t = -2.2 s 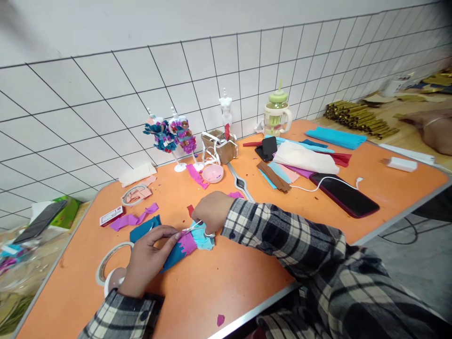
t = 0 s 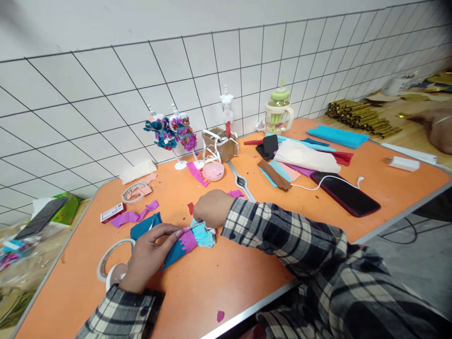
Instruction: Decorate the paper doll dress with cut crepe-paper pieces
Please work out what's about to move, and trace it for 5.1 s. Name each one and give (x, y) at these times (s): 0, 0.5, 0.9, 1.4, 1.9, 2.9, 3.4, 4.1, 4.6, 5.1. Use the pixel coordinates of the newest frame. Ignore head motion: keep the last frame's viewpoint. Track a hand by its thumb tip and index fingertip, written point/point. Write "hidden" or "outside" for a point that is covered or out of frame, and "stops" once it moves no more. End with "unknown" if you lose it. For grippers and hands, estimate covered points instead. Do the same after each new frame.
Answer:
mini mannequin in blue and magenta paper dress: (188, 241) (188, 240) (185, 240) (168, 221) (110, 191) (127, 223) (105, 231) (102, 231) (116, 234) (124, 235)
small metal scissors: (194, 226) (194, 221) (203, 197) (217, 195) (180, 228) (193, 223) (153, 236) (142, 225) (149, 228) (147, 236)
left hand: (181, 233)/(180, 233) (179, 232)/(180, 226) (172, 234)/(175, 236) (161, 242)/(158, 249) (141, 210)/(147, 207) (111, 236)/(113, 216) (95, 244)/(91, 221) (92, 241)/(107, 230) (107, 245)/(109, 225) (117, 246)/(117, 225)
right hand: (206, 220)/(204, 221) (210, 224)/(204, 217) (208, 212)/(209, 201) (210, 198)/(213, 199) (164, 239)/(179, 226) (187, 241)/(195, 230) (145, 273)/(147, 235) (138, 255)/(138, 242) (139, 261)/(145, 204) (134, 277)/(150, 222)

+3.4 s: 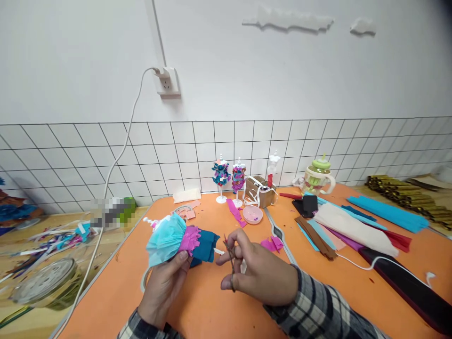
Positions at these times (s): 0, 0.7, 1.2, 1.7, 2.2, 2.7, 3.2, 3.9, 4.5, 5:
mini mannequin in blue and magenta paper dress: (190, 240) (188, 239) (196, 246) (199, 249) (201, 250) stops
small metal scissors: (231, 257) (224, 245) (220, 249) (218, 256) (218, 258) (217, 257) (216, 257) (216, 260) (216, 261) (216, 256)
left hand: (187, 249)/(181, 228) (184, 245)/(187, 240) (193, 253)/(191, 236) (197, 257)/(194, 238) (197, 258)/(195, 242) (198, 260)/(196, 243) (199, 259)/(198, 244) stops
right hand: (225, 289)/(226, 255) (220, 270)/(218, 259) (213, 277)/(219, 227) (211, 290)/(218, 244) (208, 289)/(226, 250) (211, 288)/(224, 251) (215, 284)/(223, 251) (213, 290)/(223, 253) (213, 289)/(221, 251) (214, 279)/(223, 253)

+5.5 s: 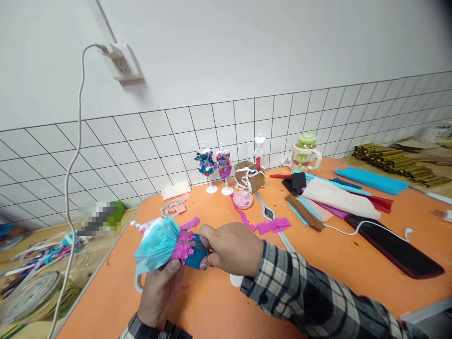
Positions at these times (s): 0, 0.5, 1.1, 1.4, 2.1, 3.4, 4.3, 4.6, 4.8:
right hand: (200, 266)/(207, 241) (196, 283)/(208, 246) (191, 292)/(206, 250) (191, 290)/(206, 251) (195, 279)/(206, 252) (196, 284)/(205, 251) (195, 276)/(205, 252) (196, 274)/(205, 251) (194, 280)/(204, 252)

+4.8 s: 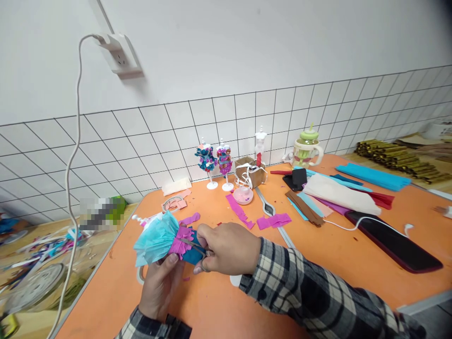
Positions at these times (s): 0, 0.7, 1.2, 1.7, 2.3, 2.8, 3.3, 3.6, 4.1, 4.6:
right hand: (194, 272)/(204, 245) (197, 263)/(205, 243) (192, 280)/(205, 244) (194, 273)/(203, 244) (195, 272)/(203, 244) (194, 272)/(203, 242) (195, 266)/(202, 242) (195, 268)/(202, 242) (193, 271)/(201, 242) (191, 279)/(203, 248)

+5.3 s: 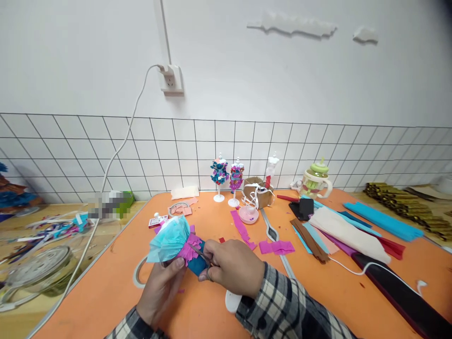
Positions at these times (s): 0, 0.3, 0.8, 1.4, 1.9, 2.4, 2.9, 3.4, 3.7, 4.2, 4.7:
right hand: (198, 278)/(209, 261) (192, 288)/(207, 263) (198, 277)/(208, 262) (191, 291)/(206, 265) (192, 289)/(206, 267) (195, 280)/(207, 266) (195, 282)/(206, 267) (195, 284)/(206, 267) (198, 279)/(207, 269) (193, 284)/(205, 270) (193, 294)/(210, 274)

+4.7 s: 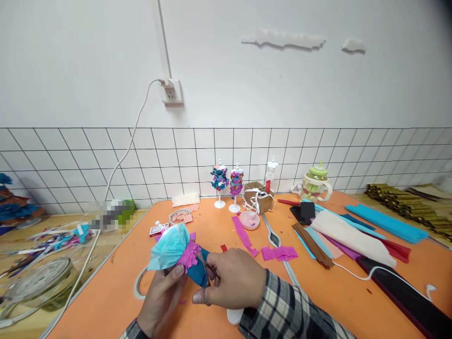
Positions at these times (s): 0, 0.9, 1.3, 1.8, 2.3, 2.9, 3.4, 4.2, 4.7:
mini mannequin in blue and magenta paper dress: (189, 254) (192, 259) (192, 260) (191, 261) (192, 262) (193, 262) (189, 259) (194, 258) (196, 261)
small metal scissors: (206, 268) (208, 283) (208, 282) (209, 283) (209, 284) (208, 286) (218, 264) (220, 240) (213, 248)
left hand: (183, 262)/(188, 246) (183, 266)/(189, 246) (183, 268)/(189, 246) (183, 268)/(188, 245) (185, 271)/(191, 246) (185, 271)/(190, 250) (181, 263)/(187, 244) (187, 263)/(188, 240) (191, 268)/(191, 243)
right hand: (195, 303)/(212, 282) (198, 316)/(214, 301) (196, 315)/(214, 298) (200, 321)/(218, 305) (199, 324)/(215, 305) (196, 326)/(214, 303) (211, 296)/(221, 287) (211, 249)/(216, 246) (197, 265)/(212, 255)

